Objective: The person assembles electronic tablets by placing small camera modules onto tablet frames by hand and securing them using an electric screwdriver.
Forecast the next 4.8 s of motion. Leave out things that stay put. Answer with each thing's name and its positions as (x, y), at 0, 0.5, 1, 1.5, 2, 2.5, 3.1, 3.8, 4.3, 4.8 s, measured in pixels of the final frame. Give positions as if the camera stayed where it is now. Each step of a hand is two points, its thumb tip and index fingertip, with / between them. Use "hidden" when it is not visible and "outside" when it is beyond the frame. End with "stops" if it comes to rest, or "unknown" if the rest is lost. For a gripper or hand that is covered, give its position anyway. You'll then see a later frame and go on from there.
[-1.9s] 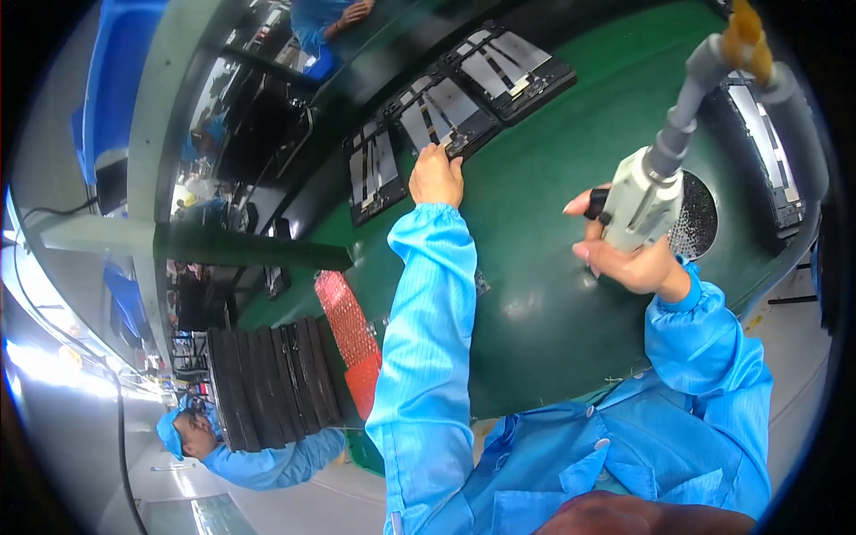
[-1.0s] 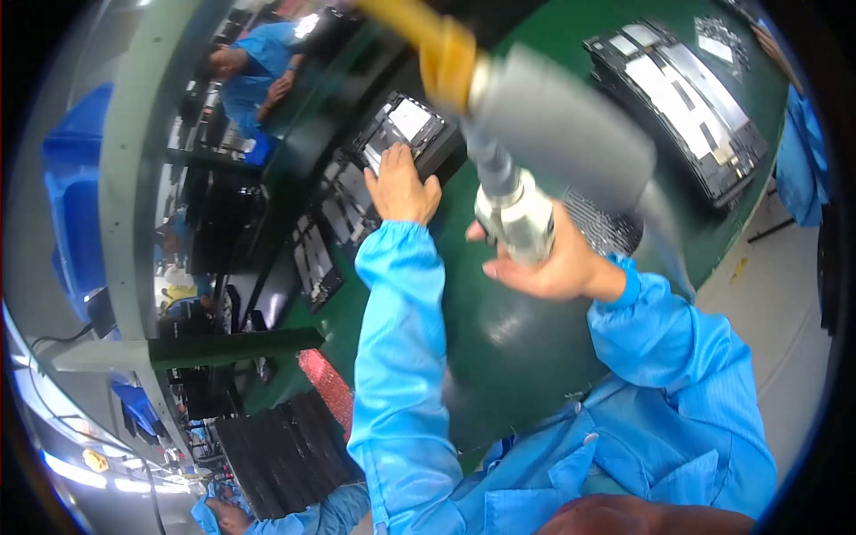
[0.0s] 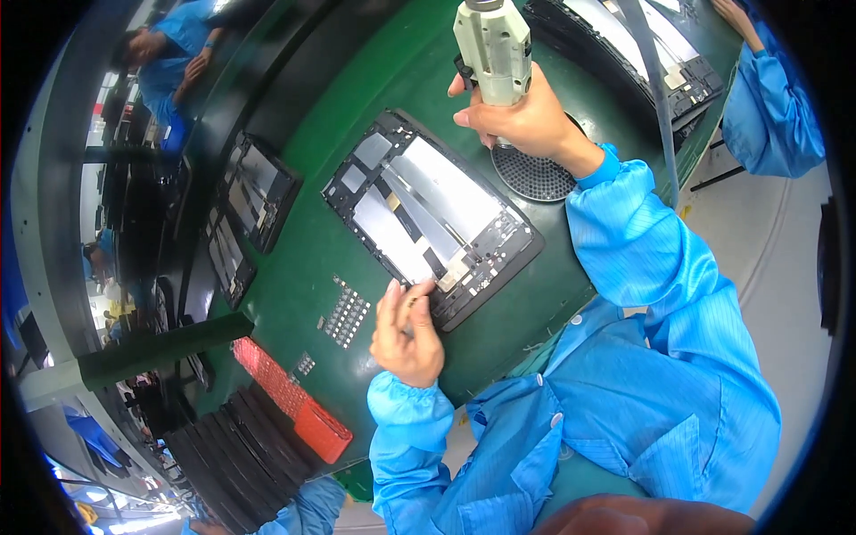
electric screwdriver: (495, 51) (503, 90) (368, 216) (370, 214) (390, 197) (525, 59) (492, 69) (367, 189) (350, 199) (348, 216)
left hand: (419, 300)/(408, 279) (414, 290)/(410, 284) (409, 276)/(406, 272) (410, 271)/(403, 269) (358, 275)/(334, 261) (347, 278)/(335, 274) (442, 336)/(430, 324) (405, 325)/(400, 313) (407, 326)/(405, 318) (480, 326)/(473, 310)
right hand: (462, 115)/(452, 92) (424, 169)/(405, 124) (355, 301)/(330, 267) (352, 292)/(333, 264) (368, 282)/(342, 249) (472, 121)/(463, 92) (457, 138)/(447, 107) (346, 271)/(325, 238) (346, 277)/(327, 257) (350, 291)/(327, 264)

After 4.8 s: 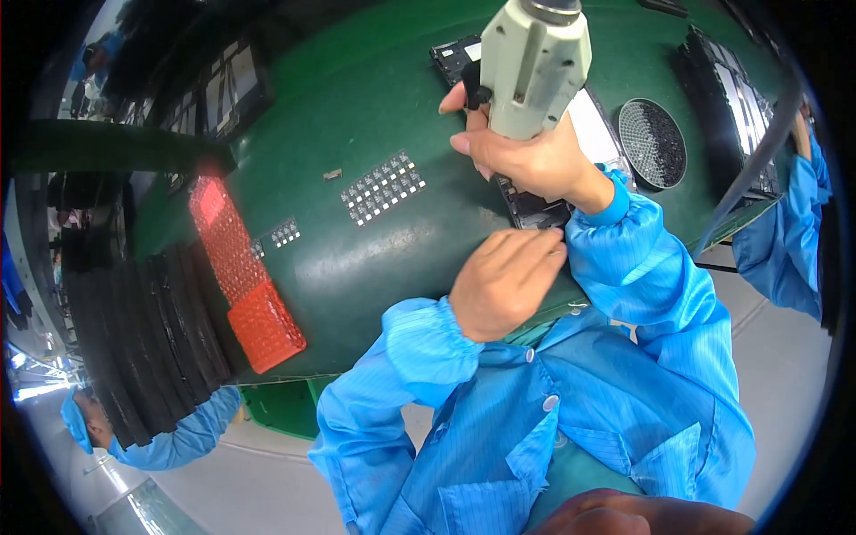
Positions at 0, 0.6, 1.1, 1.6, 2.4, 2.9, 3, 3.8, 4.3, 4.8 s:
electric screwdriver: (532, 67) (577, 108) (619, 277) (671, 203) (714, 89) (707, 93) (703, 92) (618, 103) (577, 106) (583, 150)
tablet frame: (528, 140) (355, 13) (280, 44) stops
tablet frame: (733, 107) (733, 107) (743, 120) (728, 61) (525, 150) (526, 143) stops
left hand: (542, 265)/(553, 243) (387, 45)/(371, 26) (709, 195)/(744, 160) (719, 73)/(750, 59) (533, 270)/(545, 234) (490, 225)/(493, 214) (471, 226)/(470, 215) (485, 197)/(480, 191) (487, 194)/(479, 179) (477, 190)/(467, 171)
right hand: (465, 145)/(454, 101) (548, 179)/(530, 133) (655, 378)/(610, 372) (689, 316)/(657, 291) (664, 98)/(665, 73) (657, 104)/(659, 76) (655, 103)/(658, 75) (508, 171)/(500, 112) (475, 177)/(463, 121) (479, 206)/(466, 169)

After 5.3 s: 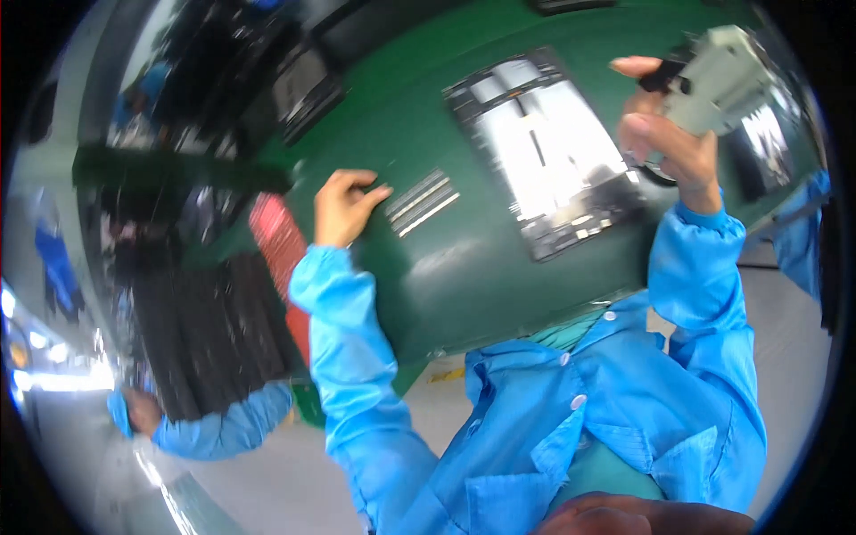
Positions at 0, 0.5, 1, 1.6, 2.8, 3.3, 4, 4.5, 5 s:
electric screwdriver: (716, 80) (686, 67) (667, 68) (563, 87) (654, 52) (674, 96) (650, 99) (718, 56) (689, 59)
tablet frame: (546, 150) (546, 150) (546, 150) (546, 150) (526, 140) (380, 51) (382, 34) stops
tablet frame: outside outside outside outside outside outside outside (535, 115) (548, 141)
left hand: (382, 192)/(371, 181) (410, 192)/(404, 178) (415, 217)/(413, 208) (530, 259)/(531, 240) (578, 228)/(572, 193) (386, 102)/(374, 89) (442, 37)/(441, 9) (524, 217)/(536, 156) (549, 231)/(553, 205)
right hand: (633, 115)/(617, 63) (638, 92)/(634, 63) (626, 97)/(621, 67) (494, 155)/(484, 120) (563, 101)/(543, 52) (597, 137)/(584, 88) (589, 141)/(576, 100) (652, 71)/(652, 48) (641, 81)/(638, 56)

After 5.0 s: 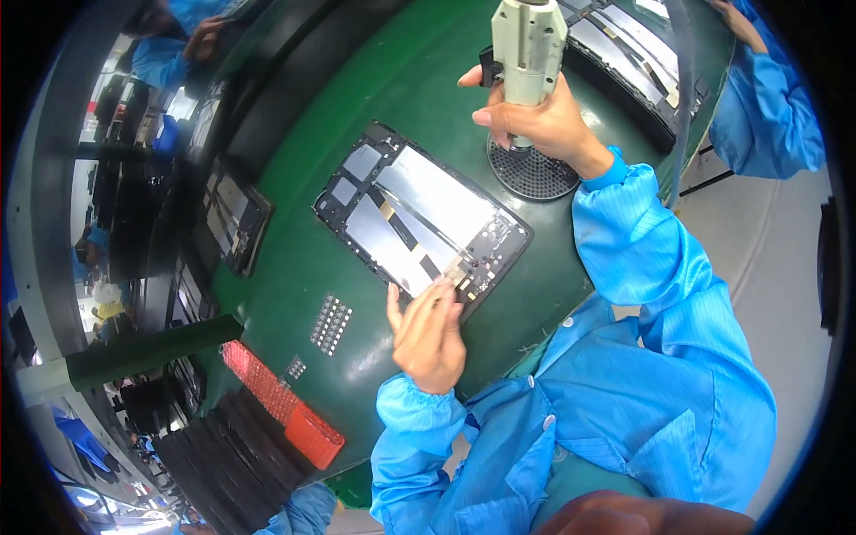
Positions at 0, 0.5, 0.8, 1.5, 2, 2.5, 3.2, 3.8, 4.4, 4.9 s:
electric screwdriver: (527, 51) (510, 62) (538, 77) (370, 227) (373, 223) (397, 222) (532, 48) (506, 54) (365, 202) (366, 199)
left hand: (453, 304)/(445, 283) (386, 318)/(377, 309) (410, 304)/(406, 297) (406, 285)/(395, 276) (412, 282)/(398, 273) (331, 337)/(307, 326) (320, 345)/(309, 338) (381, 341)/(368, 337) (341, 314)/(330, 304) (313, 324)/(307, 314)
right hand: (480, 114)/(468, 84) (472, 123)/(462, 89) (466, 144)/(444, 99) (350, 313)/(324, 280) (358, 311)/(336, 278) (370, 296)/(344, 268) (476, 96)/(467, 69) (461, 106)/(455, 86) (348, 286)/(328, 260) (352, 282)/(332, 257)

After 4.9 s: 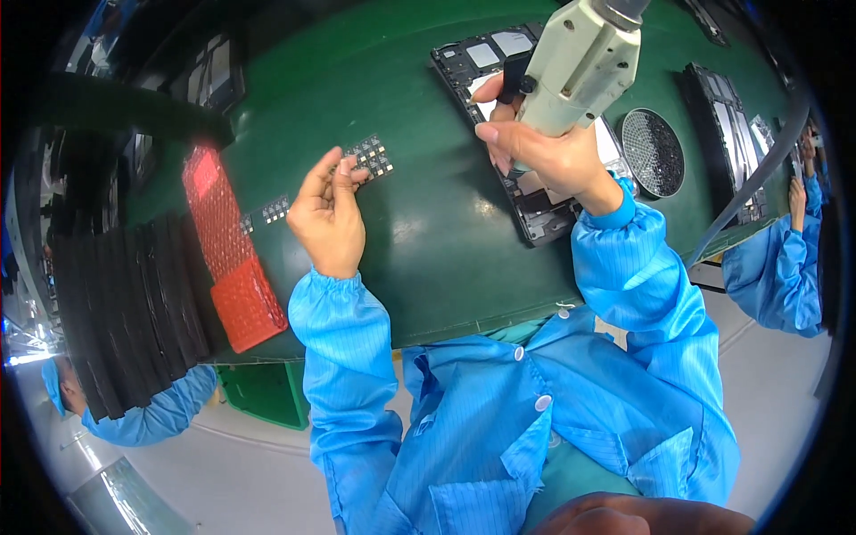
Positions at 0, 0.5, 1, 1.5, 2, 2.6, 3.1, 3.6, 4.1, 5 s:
electric screwdriver: (578, 70) (675, 68) (639, 110) (527, 176) (646, 88) (735, 111) (694, 89) (705, 105) (677, 105) (584, 134)
tablet frame: (528, 134) (527, 127) outside outside stops
tablet frame: outside outside outside outside outside (529, 144) (520, 138) stops
left hand: (347, 162)/(343, 149) (540, 244)/(542, 212) (383, 49)/(371, 36) (544, 19)/outside (503, 16)/outside (522, 266)/(529, 231) (475, 188)/(476, 168) (437, 207)/(435, 199) (489, 184)/(483, 182) (444, 183)/(436, 165)
right hand: (482, 128)/(476, 91) (560, 86)/(552, 37) (565, 142)/(562, 91) (519, 206)/(506, 174) (588, 126)/(578, 89) (684, 99)/(685, 80) (649, 102)/(650, 78) (653, 103)/(657, 78) (551, 139)/(552, 85) (481, 178)/(473, 145)

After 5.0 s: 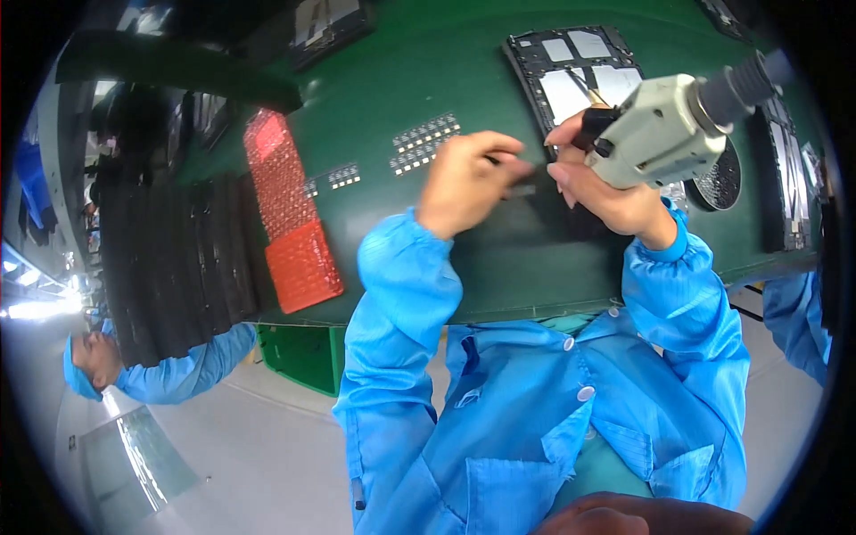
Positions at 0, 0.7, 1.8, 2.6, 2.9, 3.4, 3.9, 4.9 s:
electric screwdriver: (655, 134) (787, 141) (736, 105) (628, 87) (697, 75) (623, 92) (620, 289) (802, 178)
tablet frame: (588, 118) (588, 118) (588, 118) (588, 118) (593, 118) outside outside outside
tablet frame: (785, 174) (785, 174) (785, 174) (785, 174) (785, 174) (785, 174) (790, 174) (737, 34)
left hand: (514, 167)/(507, 148) (388, 157)/(379, 145) (550, 222)/(547, 212) (477, 202)/(485, 194) (602, 262)/(617, 238) (462, 23)/(456, 1) (749, 246)/(780, 218) (710, 49)/(731, 27)
right hand: (556, 165)/(550, 132) (737, 121)/(734, 84) (642, 106)/(644, 68) (548, 135)/(543, 96) (585, 106)/(581, 62) (596, 149)/(587, 98) (628, 382)/(598, 358) (784, 250)/(785, 198)

